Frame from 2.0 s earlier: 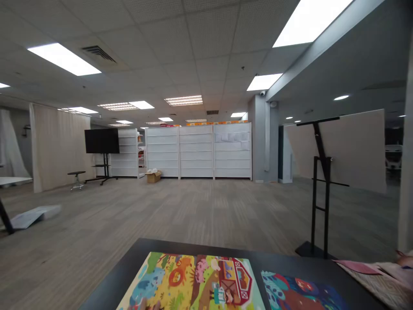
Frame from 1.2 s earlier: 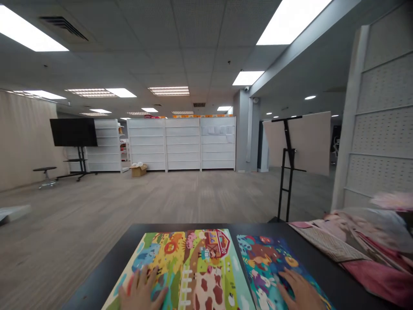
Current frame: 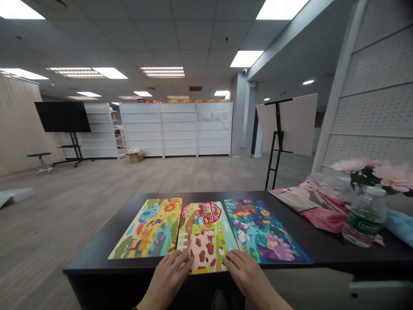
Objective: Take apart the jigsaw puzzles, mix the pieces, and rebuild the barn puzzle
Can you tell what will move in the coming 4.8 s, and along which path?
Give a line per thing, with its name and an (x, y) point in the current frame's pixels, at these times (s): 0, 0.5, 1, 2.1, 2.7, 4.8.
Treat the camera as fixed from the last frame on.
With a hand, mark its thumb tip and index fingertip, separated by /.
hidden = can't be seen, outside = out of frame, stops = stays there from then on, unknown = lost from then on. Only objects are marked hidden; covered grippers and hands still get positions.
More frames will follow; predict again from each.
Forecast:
barn and farm jigsaw puzzle: (204, 232) (204, 231) (205, 230) (201, 222) (200, 218) (205, 221)
left hand: (188, 270)/(194, 260) (187, 264)/(192, 261) (187, 266)/(188, 273) (195, 250)/(197, 244) (190, 246)/(195, 223) (187, 245)/(189, 232)
right hand: (233, 266)/(223, 261) (232, 260)/(224, 259) (235, 270)/(223, 263) (224, 234)/(222, 240) (207, 235)/(201, 238) unknown

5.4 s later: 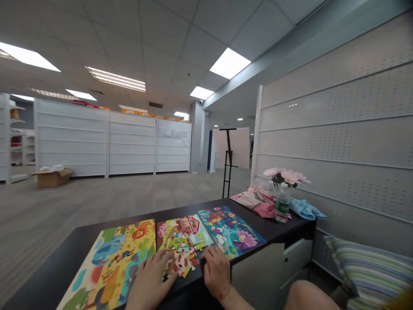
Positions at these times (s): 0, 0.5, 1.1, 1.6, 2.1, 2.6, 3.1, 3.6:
barn and farm jigsaw puzzle: (183, 237) (183, 237) (181, 227) stops
cow-patterned puzzle chunk: (184, 262) (184, 259) (190, 251) hidden hidden hidden hidden (201, 240)
left hand: (173, 270)/(174, 254) (176, 266)/(177, 257) (186, 255)/(187, 239) (197, 237)/(191, 225) (210, 232)/(209, 225) (201, 224)/(204, 219) (214, 242)/(214, 226) (203, 223)/(207, 223)
right hand: (208, 265)/(202, 262) (227, 262)/(219, 253) (226, 252)/(215, 237) (222, 229)/(217, 222) (221, 240)/(219, 230) (222, 237)/(220, 229) (223, 236)/(221, 228) (224, 234)/(220, 229)

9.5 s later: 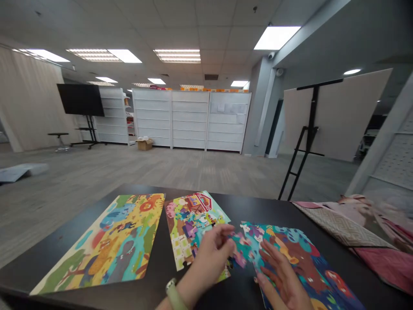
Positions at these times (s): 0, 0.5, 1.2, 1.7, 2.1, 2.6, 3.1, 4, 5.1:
dark blue forest jigsaw puzzle: (294, 265) (288, 279) (290, 275) (283, 268) (291, 271) (294, 272) (290, 270) (278, 264) (267, 259)
turquoise corner puzzle chunk: (253, 236) (250, 235) (252, 231) (252, 231) (247, 230) (246, 229) (246, 229) (246, 225) (242, 224)
left hand: (232, 242)/(233, 231) (229, 257)/(230, 242) (263, 259)/(254, 244) (224, 227)/(220, 218) (232, 247)/(229, 229) (211, 227)/(211, 221) outside/(264, 284) (253, 281)/(254, 250) (244, 248)/(243, 239)
right hand: (261, 270)/(261, 245) (306, 286)/(303, 268) (296, 280)/(293, 263) (296, 278)/(295, 263) (258, 283)/(243, 267) (267, 286)/(251, 260) (289, 278)/(277, 260) (284, 293)/(277, 268) (276, 293)/(258, 262)

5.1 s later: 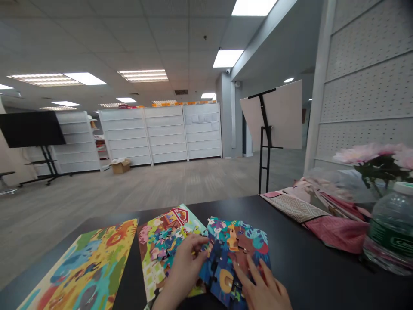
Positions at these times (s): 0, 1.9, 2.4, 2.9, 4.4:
dark blue forest jigsaw puzzle: (237, 257) hidden (238, 262) (246, 266) outside
left hand: (212, 253)/(212, 244) (186, 259)/(192, 245) (207, 285)/(213, 262) outside/(240, 276) outside/(245, 309)

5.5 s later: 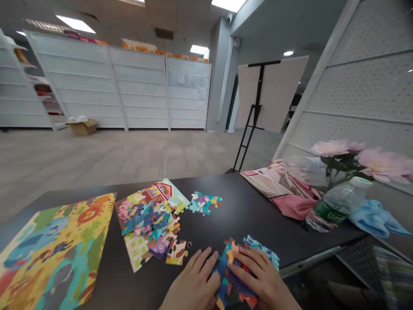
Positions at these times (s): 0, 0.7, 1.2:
dark blue forest jigsaw puzzle: (243, 270) (218, 241) (225, 239)
left hand: (218, 301)/(217, 282) (168, 220)/(187, 214) (150, 224)/(157, 208)
right hand: (242, 289)/(227, 268) (224, 245)/(211, 227) (159, 238)/(163, 206)

